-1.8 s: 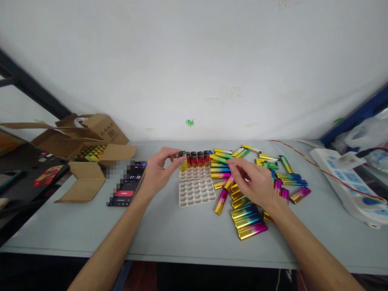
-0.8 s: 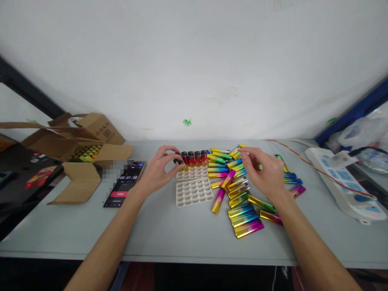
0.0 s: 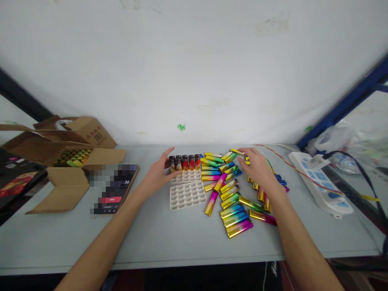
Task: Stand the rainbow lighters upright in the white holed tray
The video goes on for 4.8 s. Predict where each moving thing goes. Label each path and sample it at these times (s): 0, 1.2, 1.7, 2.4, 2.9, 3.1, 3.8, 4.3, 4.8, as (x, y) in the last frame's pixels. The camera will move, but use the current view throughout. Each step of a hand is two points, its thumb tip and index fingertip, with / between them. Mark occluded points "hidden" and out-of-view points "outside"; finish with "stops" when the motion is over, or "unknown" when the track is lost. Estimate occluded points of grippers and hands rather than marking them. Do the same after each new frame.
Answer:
gold rainbow lighter: hidden (197, 171) (185, 172) (181, 176) (175, 163) (179, 166) (178, 168) (183, 167) (184, 165)
left hand: (182, 172)/(174, 149) (186, 171)/(191, 174) (192, 172)/(187, 177) (186, 168)/(179, 184) (180, 161)/(181, 161) (182, 165)/(182, 159) (185, 169)/(186, 164) (186, 167)/(188, 163) (186, 170)/(186, 155)
right hand: (238, 157)/(236, 151) (205, 170)/(200, 162) (211, 161)/(209, 160) (212, 169)/(209, 167) (215, 167)/(210, 165) (216, 168)/(210, 166) (216, 168)/(211, 167) (219, 164)/(215, 164) (236, 157)/(232, 152)

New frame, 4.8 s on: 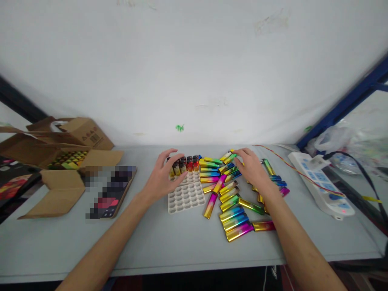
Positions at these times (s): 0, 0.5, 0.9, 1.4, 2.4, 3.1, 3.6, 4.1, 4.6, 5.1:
gold rainbow lighter: (226, 156) (227, 155) (225, 150) (197, 170) (178, 178) (180, 176) (179, 167) (186, 167) (189, 167) (190, 166)
left hand: (184, 172)/(184, 156) (178, 169)/(179, 157) (171, 167)/(172, 157) (193, 176)/(198, 181) (182, 164)/(179, 184) (183, 164)/(181, 183) (182, 164)/(183, 160) (194, 167)/(193, 164) (195, 169)/(192, 167) (193, 170)/(194, 162)
right hand: (235, 158)/(231, 153) (230, 158)/(224, 158) (228, 154)/(227, 152) (197, 172)/(199, 166) (223, 166)/(220, 167) (222, 165)/(220, 167) (222, 165)/(219, 168) (224, 163)/(221, 167) (226, 161)/(224, 164) (231, 157)/(228, 162)

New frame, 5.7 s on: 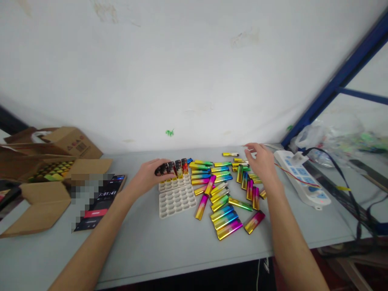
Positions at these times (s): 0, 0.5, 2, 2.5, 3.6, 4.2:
gold rainbow lighter: (230, 154) (230, 154) (180, 181) (175, 180) (172, 172) (182, 170)
left hand: (177, 175)/(172, 166) (161, 165)/(162, 156) (184, 187)/(189, 182) (183, 178)/(171, 190) (176, 166)/(174, 172) (189, 169)/(187, 168)
right hand: (247, 149)/(245, 146) (234, 153)/(233, 151) (214, 164)/(212, 163) (213, 166)/(212, 166) (214, 164)/(212, 166) (218, 160)/(216, 162)

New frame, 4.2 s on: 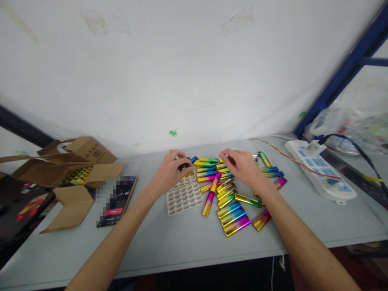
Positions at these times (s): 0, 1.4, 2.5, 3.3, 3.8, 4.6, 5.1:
gold rainbow lighter: (225, 188) (225, 188) (225, 188) (225, 184) (204, 175) (178, 180) (174, 180)
left hand: (193, 167)/(192, 166) (193, 164)/(192, 165) (187, 171)/(182, 160) (177, 176)/(171, 157) (180, 176)/(182, 177) (182, 171)/(187, 176) (179, 170)/(175, 187)
right hand: (221, 156)/(220, 158) (223, 154)/(222, 156) (260, 133)/(258, 133) (227, 185)/(227, 184) (210, 176)/(209, 168) (216, 164)/(213, 161) (216, 166)/(213, 164)

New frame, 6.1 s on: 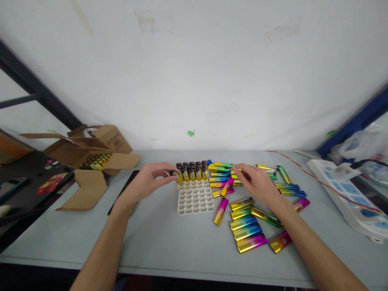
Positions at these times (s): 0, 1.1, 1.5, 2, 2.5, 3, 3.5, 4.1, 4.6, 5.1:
gold rainbow lighter: (242, 203) (242, 203) (242, 203) (241, 202) (238, 193) (202, 188) (197, 188) (186, 181) (183, 180) (184, 179)
left hand: (178, 176)/(180, 174) (184, 182)/(175, 167) (176, 165)/(169, 163) (176, 165)/(174, 166) (187, 175)/(187, 182) (210, 194)/(208, 189) (205, 180)/(204, 187) (191, 171)/(185, 188) (189, 168)/(184, 188) (188, 166)/(186, 184)
right hand: (236, 171)/(232, 171) (238, 174)/(233, 170) (257, 163)/(252, 161) (251, 201)/(247, 196) (246, 193)/(244, 187) (213, 185)/(209, 176) (231, 172)/(228, 170) (231, 172)/(228, 171) stops

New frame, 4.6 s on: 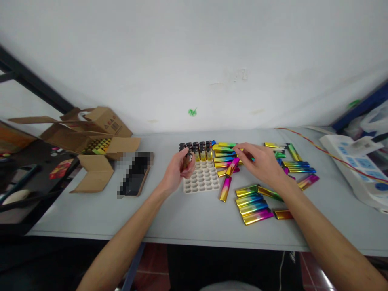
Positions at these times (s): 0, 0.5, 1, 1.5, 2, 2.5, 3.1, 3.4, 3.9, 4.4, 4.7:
gold rainbow lighter: hidden hidden hidden hidden (226, 142) (226, 142) (226, 142) (226, 142) (222, 141) (214, 143) (201, 158)
yellow-green rainbow lighter: hidden (224, 148) (224, 148) (224, 148) (224, 148) (224, 147) (238, 145) (243, 145) hidden hidden hidden
left hand: (192, 148)/(188, 168) (191, 146)/(190, 164) (185, 152)/(184, 148) (192, 158)/(190, 153) (194, 158)/(193, 147) (195, 161)/(188, 144) (194, 162)/(186, 146) (194, 162)/(185, 146) (192, 165)/(186, 143) (179, 148)/(182, 145) (207, 164)/(210, 165)
right hand: (237, 151)/(234, 151) (237, 152)/(233, 153) (237, 152)/(233, 152) (239, 150)/(235, 152) (247, 143)/(243, 144) (235, 156)/(226, 149) (249, 149)/(244, 154) (254, 144)/(250, 147) (225, 143)/(224, 141) (227, 142)/(221, 140) (209, 158)/(215, 155)

